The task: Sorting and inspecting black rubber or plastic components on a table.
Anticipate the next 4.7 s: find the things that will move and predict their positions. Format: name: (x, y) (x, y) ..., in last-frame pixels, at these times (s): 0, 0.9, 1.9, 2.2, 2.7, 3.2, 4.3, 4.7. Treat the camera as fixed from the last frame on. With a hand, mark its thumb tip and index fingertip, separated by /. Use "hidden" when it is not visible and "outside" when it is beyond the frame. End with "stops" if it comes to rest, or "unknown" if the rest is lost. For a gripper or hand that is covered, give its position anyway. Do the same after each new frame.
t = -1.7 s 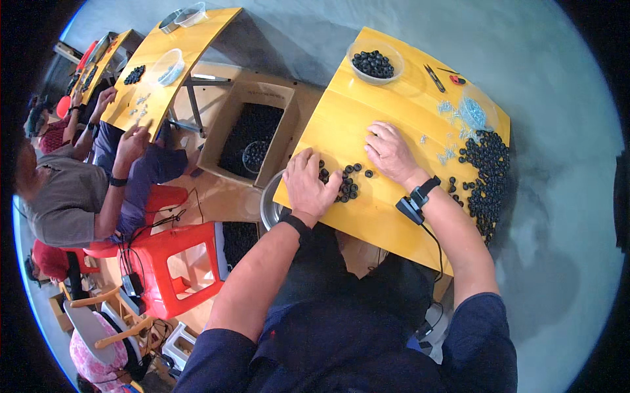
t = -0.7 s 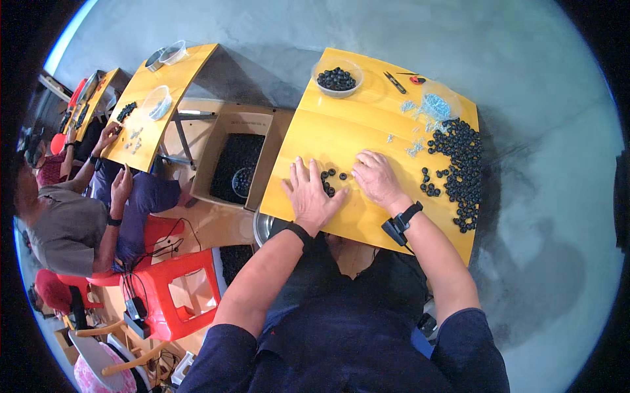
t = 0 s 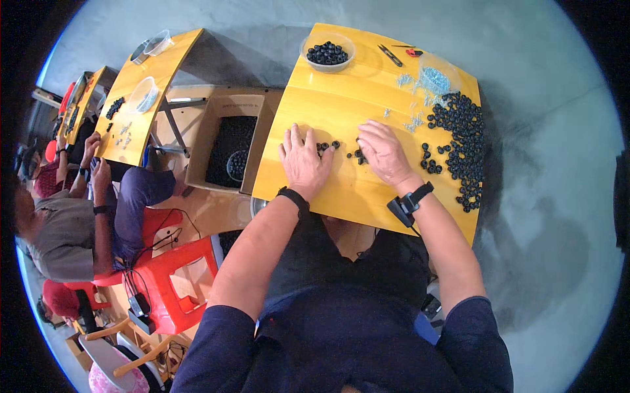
black ring-shaped shell: hidden (366, 131) (366, 131) (365, 130) (362, 145) (357, 166) (342, 192) (341, 193)
bunch of black rings: (323, 148) (312, 152) stops
left hand: (329, 150)/(308, 131) (323, 176)/(319, 162) (346, 194)/(344, 191) (346, 194)/(345, 193) (344, 195)/(344, 193) (352, 178)/(350, 158) (343, 198)/(344, 194) (343, 198)/(343, 193)
right hand: (359, 146)/(360, 140) (377, 165)/(377, 161) (388, 132)/(387, 134) (370, 128)/(374, 129) (365, 132)/(371, 132) (359, 170)/(359, 169) (388, 148)/(387, 151) (387, 118)/(391, 113)

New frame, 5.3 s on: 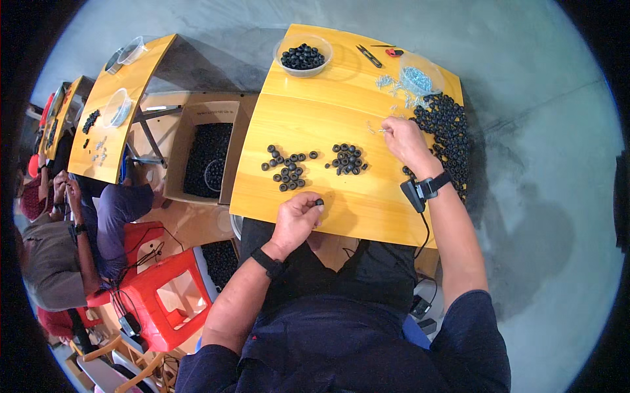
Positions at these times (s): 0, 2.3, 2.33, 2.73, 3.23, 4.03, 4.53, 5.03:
black ring-shaped shell: (319, 202) (337, 216) (337, 216) (336, 224) (325, 216) (321, 210) (324, 213) (328, 211)
small black cap: hidden hidden hidden hidden hidden hidden (353, 189) (341, 209)
tiny light blue insert: (382, 131) (344, 217) (344, 217) hidden hidden hidden hidden hidden
left hand: (322, 207)/(321, 203) (336, 223)/(340, 213) (336, 224)/(340, 213) (338, 230)/(342, 221) (324, 223)/(328, 216) (318, 217)/(322, 206) (320, 219)/(327, 206) (324, 219)/(330, 208)
right hand: (389, 132)/(386, 127) (350, 220)/(348, 217) (350, 220)/(347, 217) (346, 228)/(343, 223) (338, 169)/(338, 163) (341, 176)/(337, 175) (361, 188)/(354, 184) (350, 211)/(343, 204)

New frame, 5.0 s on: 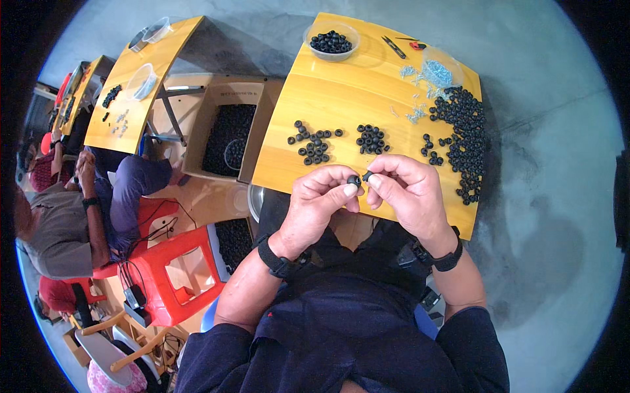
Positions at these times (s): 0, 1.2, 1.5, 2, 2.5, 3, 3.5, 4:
black ring-shaped shell: (353, 181) (352, 183) (351, 183) (354, 191) (361, 190) (363, 204) (402, 181) (422, 168)
small black cap: (367, 177) (359, 182) (356, 183) (357, 191) hidden hidden hidden hidden
left hand: (350, 187)/(356, 178) (355, 188)/(358, 184) (354, 189)/(358, 182) (358, 199)/(360, 195) (366, 199)/(367, 195) (368, 212)/(370, 209) (365, 195)/(365, 186) (357, 143)/(353, 133)
right hand: (375, 179)/(370, 173) (365, 175)/(360, 180) (365, 178)/(358, 181) (366, 185)/(359, 186) (371, 183)/(363, 200) (369, 201)/(364, 224) (382, 188)/(382, 197) (418, 175)/(427, 165)

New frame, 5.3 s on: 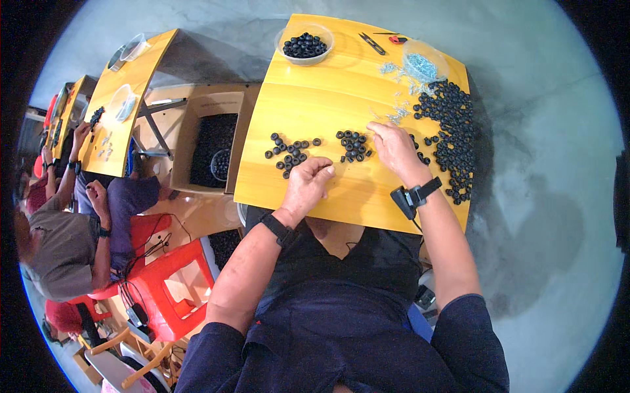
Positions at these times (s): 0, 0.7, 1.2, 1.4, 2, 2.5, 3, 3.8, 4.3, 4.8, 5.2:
black ring-shaped shell: hidden (334, 181) (338, 198) (340, 203) (340, 208) (345, 211) (345, 210) (334, 211) (331, 204) (335, 197) (337, 202)
tiny light blue insert: hidden (369, 151) (354, 196) (350, 202) hidden hidden hidden hidden hidden hidden hidden
left hand: (330, 167)/(331, 167) (335, 184)/(335, 179) (340, 204)/(344, 196) (340, 210)/(344, 201) (343, 216)/(348, 204) (346, 218)/(353, 208) (341, 218)/(350, 205) (333, 216)/(340, 208) (330, 211)/(336, 204) (333, 205)/(339, 192) (337, 210)/(343, 196)
right hand: (377, 138)/(371, 128) (376, 152)/(372, 147) (364, 197)/(361, 191) (359, 204)/(358, 201) (351, 216)/(349, 211) (355, 218)/(353, 212) (373, 196)/(370, 193) (353, 164)/(353, 159) (345, 161)/(349, 161) (362, 166)/(357, 161) (373, 181)/(366, 168)

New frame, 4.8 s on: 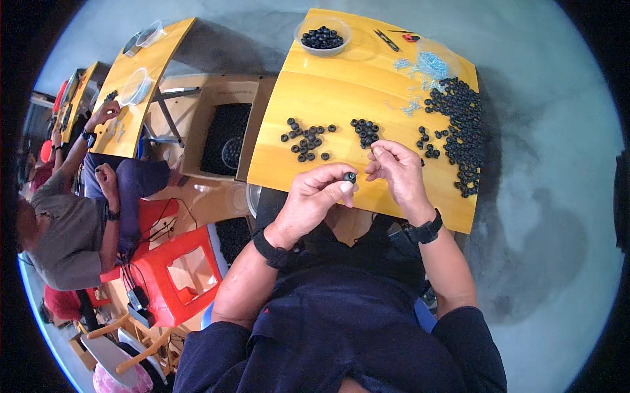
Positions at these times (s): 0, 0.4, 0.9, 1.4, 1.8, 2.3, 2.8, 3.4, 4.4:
small black cap: hidden (382, 159) (381, 170) (382, 163) (375, 172) (373, 175) (390, 158) (376, 171) (365, 183)
right hand: (376, 152)/(370, 148) (386, 164)/(380, 151) (386, 174)/(379, 161) (396, 160)/(380, 154) (385, 171)/(376, 166) (379, 172)/(370, 170) (399, 158)/(386, 149) (388, 171)/(377, 164) (374, 188)/(368, 179)

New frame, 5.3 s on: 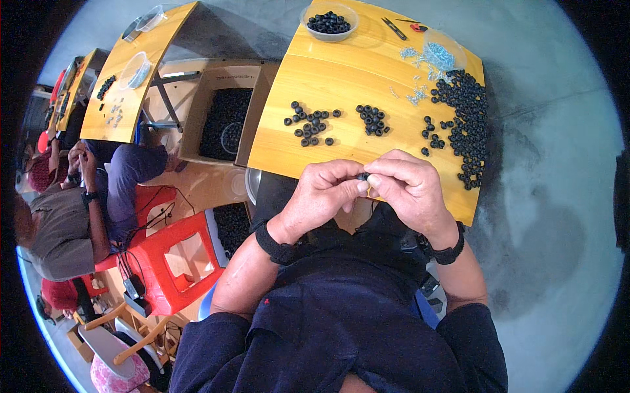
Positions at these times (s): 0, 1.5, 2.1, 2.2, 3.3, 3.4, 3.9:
black ring-shaped shell: (361, 177) (371, 188) (375, 194) (374, 194) hidden hidden hidden
left hand: (365, 185)/(369, 178) (376, 193)/(378, 188) (381, 203)/(383, 198) (382, 203)/(384, 197) (376, 209)/(380, 204) (373, 202)/(379, 193) (356, 166)/(352, 159)
right hand: (374, 180)/(369, 173) (382, 183)/(374, 184) (384, 188)/(377, 195) (384, 188)/(377, 197) (372, 195)/(369, 214) (373, 187)/(369, 205) (415, 153)/(421, 146)

